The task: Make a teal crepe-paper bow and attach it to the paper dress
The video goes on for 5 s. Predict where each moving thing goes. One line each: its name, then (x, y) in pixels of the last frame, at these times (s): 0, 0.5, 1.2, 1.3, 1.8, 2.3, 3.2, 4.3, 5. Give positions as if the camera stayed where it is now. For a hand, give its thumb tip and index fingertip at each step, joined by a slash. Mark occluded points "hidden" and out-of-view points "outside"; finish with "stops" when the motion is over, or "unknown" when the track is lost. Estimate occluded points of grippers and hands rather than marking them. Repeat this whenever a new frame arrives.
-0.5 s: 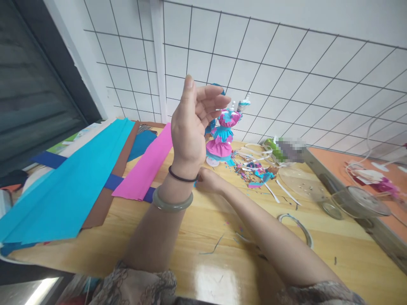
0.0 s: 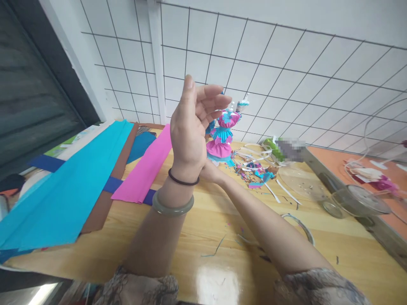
yellow and black thread snips: (265, 256) (265, 256) (265, 256) (265, 256) (265, 256) (266, 255) (301, 214) (315, 213) (345, 255)
thin white tape roll: (297, 230) (297, 230) (304, 230) (300, 227) (328, 222) (326, 225) stops
left hand: (189, 76)/(223, 93) (184, 78)/(213, 90) (299, 218)/(286, 218) (291, 230)/(278, 226) (278, 233)/(274, 236) (274, 219)/(286, 207) (278, 217)/(276, 220) (269, 201)/(270, 204) (269, 200)/(275, 201)

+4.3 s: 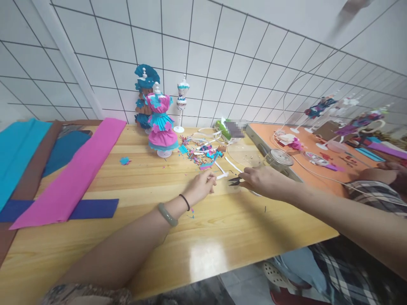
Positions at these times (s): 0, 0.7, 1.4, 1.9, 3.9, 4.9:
folded pink crepe paper: (79, 171) (79, 171) (79, 171) (79, 171) (79, 171) (84, 158)
yellow and black thread snips: (240, 180) (238, 218) stops
short piece of white tape: (221, 176) (218, 178) (190, 149) (174, 122) hidden hidden
left hand: (214, 179)/(216, 181) (214, 178)/(219, 177) (191, 152)/(192, 146) (175, 126)/(175, 121) (179, 179)/(189, 168) (67, 188)/(78, 178)
right hand: (240, 184)/(245, 182) (224, 180)/(221, 181) (187, 225)/(178, 216) outside/(144, 278) (181, 188)/(175, 177) (150, 217)/(144, 206)

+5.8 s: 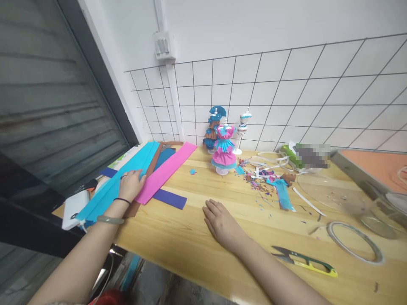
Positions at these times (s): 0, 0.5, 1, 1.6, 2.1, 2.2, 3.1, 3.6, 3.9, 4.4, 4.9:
large teal crepe-paper sheet: (121, 181) (121, 182) (123, 182) (122, 180) (121, 178) (120, 178) (117, 172) (113, 166) (122, 177) (144, 205) (141, 208)
left hand: (146, 175)/(142, 170) (146, 180)/(135, 177) (152, 174)/(142, 174) (142, 174)/(139, 174) (136, 175)/(126, 170) (134, 176)/(123, 173) (119, 164)/(116, 158) (115, 158)/(112, 150) (118, 180)/(117, 173) (125, 213)/(132, 203) (128, 218)/(133, 218)
right hand: (207, 218)/(203, 209) (207, 219)/(203, 209) (207, 219)/(203, 209) (207, 219)/(203, 210) (208, 219)/(203, 210) (208, 219)/(203, 209) (207, 219)/(204, 209) (208, 219)/(203, 210) (208, 219)/(203, 210) (207, 219)/(201, 210) (215, 207)/(213, 201)

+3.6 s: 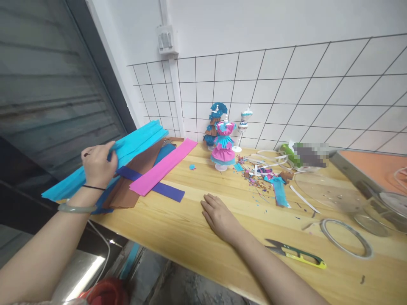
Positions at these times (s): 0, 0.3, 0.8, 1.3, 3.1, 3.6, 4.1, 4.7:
large teal crepe-paper sheet: (114, 158) (124, 168) (145, 197) (142, 198) (204, 224) (199, 217) (213, 183) (202, 195)
left hand: (116, 150)/(114, 142) (119, 171)/(118, 164) (125, 203)/(132, 194) (128, 208)/(133, 208) (184, 255)/(190, 229) (158, 218)/(168, 219) (169, 182)/(178, 178) (172, 202)/(181, 199)
right hand: (205, 211)/(201, 203) (205, 212)/(201, 203) (205, 212)/(199, 204) (212, 201)/(211, 195) unknown

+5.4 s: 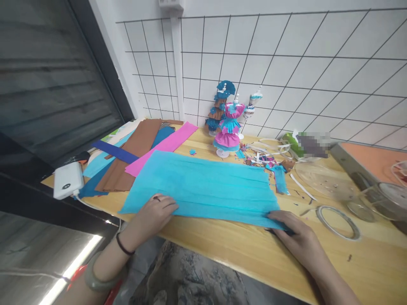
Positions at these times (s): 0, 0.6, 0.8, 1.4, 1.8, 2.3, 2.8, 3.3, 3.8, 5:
left hand: (171, 211)/(180, 208) (161, 199)/(162, 198) (155, 194)/(154, 197) (148, 189)/(144, 187) (180, 196)/(177, 190) (210, 208)/(202, 206) (206, 201)/(199, 203) (190, 194)/(190, 190) (190, 193)/(189, 193) (189, 195)/(182, 197)
right hand: (270, 226)/(268, 218) (282, 217)/(277, 216) (280, 214)/(275, 218) (279, 214)/(273, 212) (279, 214)/(272, 212) (281, 214)/(274, 212) (283, 214)/(275, 213) (280, 214)/(274, 213) (282, 214)/(275, 212) (279, 216)/(274, 215)

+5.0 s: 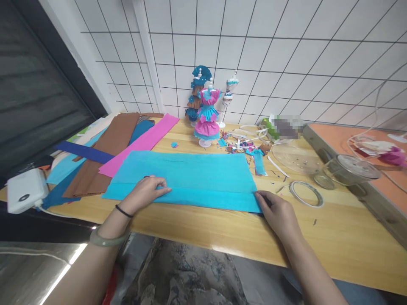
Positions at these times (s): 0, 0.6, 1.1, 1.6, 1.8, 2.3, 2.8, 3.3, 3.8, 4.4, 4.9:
yellow and black thread snips: (261, 214) (261, 214) (270, 215) (284, 207) (299, 217) stops
left hand: (172, 188)/(164, 191) (174, 195)/(167, 189) (174, 195)/(167, 189) (174, 196)/(167, 189) (173, 196)/(167, 189) (172, 201)/(169, 190) (170, 192)/(165, 194) (170, 192)/(165, 193) (170, 192)/(164, 193) (171, 190)/(169, 184) (214, 241)/(209, 203)
right hand: (258, 196)/(254, 196) (256, 197)/(253, 198) (274, 222)/(271, 212) (276, 220)/(272, 208) (235, 219)/(234, 205) (216, 223)/(214, 207) (210, 224)/(205, 207) stops

